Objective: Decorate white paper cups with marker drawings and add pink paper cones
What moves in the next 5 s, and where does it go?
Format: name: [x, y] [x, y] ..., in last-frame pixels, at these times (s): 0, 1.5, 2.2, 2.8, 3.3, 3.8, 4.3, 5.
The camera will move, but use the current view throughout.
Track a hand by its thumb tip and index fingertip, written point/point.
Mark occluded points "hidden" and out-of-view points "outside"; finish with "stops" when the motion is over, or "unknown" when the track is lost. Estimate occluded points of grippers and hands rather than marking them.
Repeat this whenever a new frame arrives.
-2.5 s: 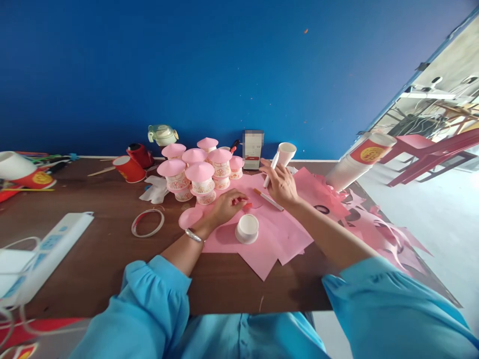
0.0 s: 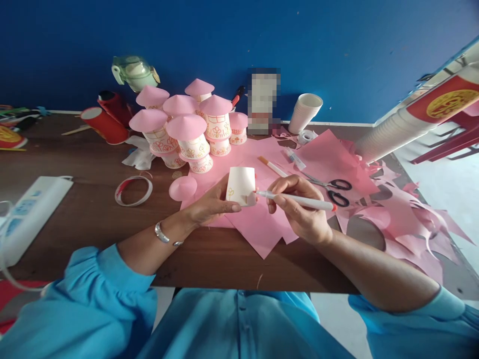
white marker with red end: [297, 200] [290, 225] stops
left hand: [244, 209]/[254, 177] [254, 215]/[256, 189] [253, 216]/[252, 194] [253, 216]/[252, 193] [253, 217]/[252, 192] [254, 217]/[252, 198] [253, 218]/[256, 188] [252, 220]/[253, 191]
right hand: [274, 197]/[276, 197] [261, 209]/[263, 215] stops

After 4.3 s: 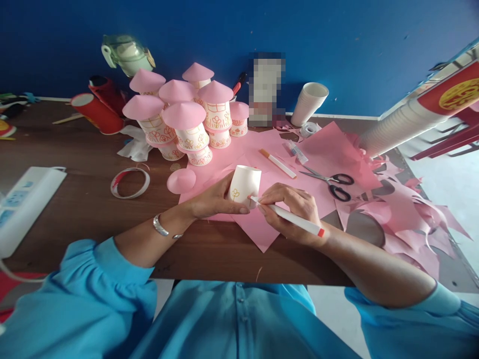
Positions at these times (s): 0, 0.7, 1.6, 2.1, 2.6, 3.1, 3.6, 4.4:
white marker with red end: [290, 217] [291, 217] [293, 217] [292, 218] [292, 218] [291, 219] [303, 215] [294, 204]
left hand: [253, 212]/[256, 181] [252, 213]/[254, 185] [251, 212]/[255, 183] [252, 212]/[256, 183] [252, 210]/[256, 181] [253, 210]/[256, 183] [252, 209]/[254, 181] [243, 200]/[251, 168]
right hand: [261, 203]/[261, 208] [264, 202]/[264, 207] [266, 199]/[266, 206] [265, 199]/[266, 208] [268, 199]/[268, 207] [266, 200]/[266, 209] [271, 200]/[270, 203] [273, 191]/[264, 183]

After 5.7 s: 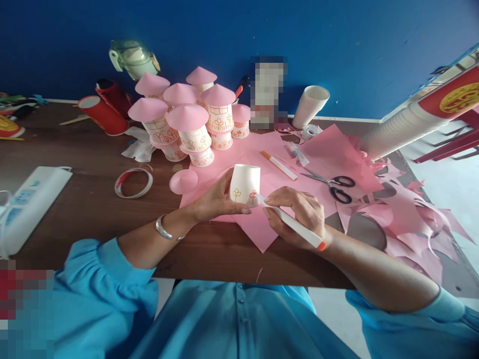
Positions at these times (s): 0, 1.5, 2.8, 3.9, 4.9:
white marker with red end: [292, 224] [274, 217] [293, 220] stops
left hand: [255, 214]/[256, 174] [252, 210]/[256, 180] [246, 205]/[253, 184] stops
right hand: [266, 204]/[267, 207] [264, 213]/[250, 208] [268, 207]/[269, 206] stops

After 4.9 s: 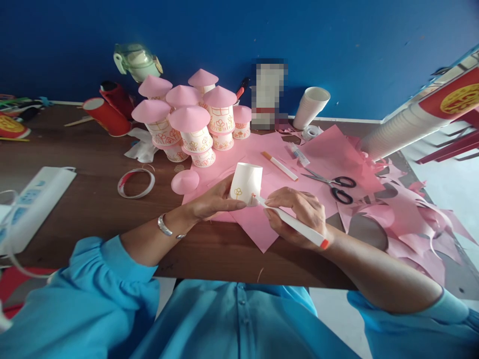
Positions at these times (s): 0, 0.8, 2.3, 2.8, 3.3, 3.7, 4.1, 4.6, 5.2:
white marker with red end: [293, 222] [290, 220] [292, 221] [293, 220] [292, 222] [291, 223] [294, 199] [281, 187] [281, 188]
left hand: [250, 206]/[258, 182] [251, 208]/[258, 185] [250, 207]/[259, 181] [250, 205]/[257, 180] [249, 205]/[256, 185] [252, 205]/[260, 182] [244, 198]/[252, 173] [244, 205]/[259, 175] [252, 209]/[260, 182]
right hand: [268, 206]/[268, 209] [263, 205]/[266, 206] [266, 202]/[269, 208] [268, 201]/[269, 205] [267, 203]/[269, 209] [266, 204]/[266, 208] [270, 196]/[270, 185] [254, 207]/[261, 175] [253, 208]/[262, 173]

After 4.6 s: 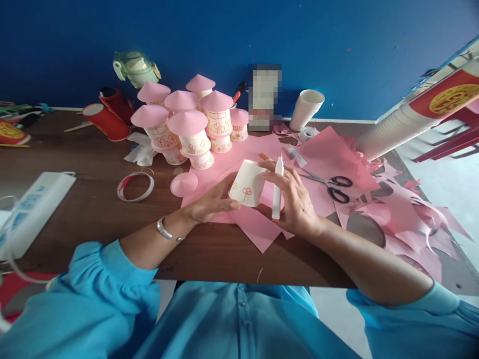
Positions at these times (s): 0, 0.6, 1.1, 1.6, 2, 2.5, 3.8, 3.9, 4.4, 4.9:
white marker with red end: [278, 187] [278, 189] [307, 211] [287, 223] [286, 223] [286, 222] [284, 223] [284, 223] [286, 222] [288, 220]
left hand: [242, 206]/[257, 176] [250, 209]/[258, 183] [243, 201]/[253, 183] [245, 206]/[252, 189] [244, 207]/[251, 190] [245, 208]/[252, 194] stops
right hand: [252, 207]/[258, 177] [252, 209]/[259, 174] [285, 205]/[271, 183] [269, 214]/[267, 213] [267, 213]/[265, 214] [267, 211]/[266, 212] [266, 212]/[263, 214] [267, 211]/[264, 213] [268, 210]/[266, 214] [269, 207]/[267, 211]

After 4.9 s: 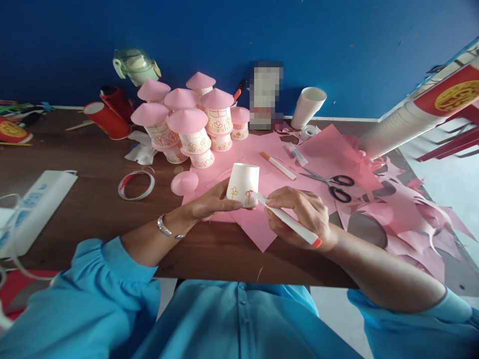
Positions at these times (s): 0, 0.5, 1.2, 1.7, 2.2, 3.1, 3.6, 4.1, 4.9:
white paper cup with flower drawings: [243, 183] [242, 184] [242, 183] [242, 183] [241, 181] [249, 185] [247, 181] [238, 174] [240, 178]
white marker with red end: [288, 219] [287, 222] [287, 221] [286, 224] [281, 182] [281, 184] [278, 182] [292, 207] [281, 229]
left hand: [245, 208]/[253, 194] [244, 206]/[252, 192] [244, 205]/[251, 191] [243, 204]/[253, 191] [238, 201]/[252, 185] [238, 201]/[257, 186] [243, 204]/[254, 178] stops
right hand: [270, 206]/[267, 210] [269, 209]/[267, 212] [271, 207]/[269, 213] [268, 210]/[266, 215] [253, 207]/[264, 175] [256, 209]/[264, 172] [254, 208]/[263, 168] [282, 225]/[261, 190] [262, 218]/[260, 220]

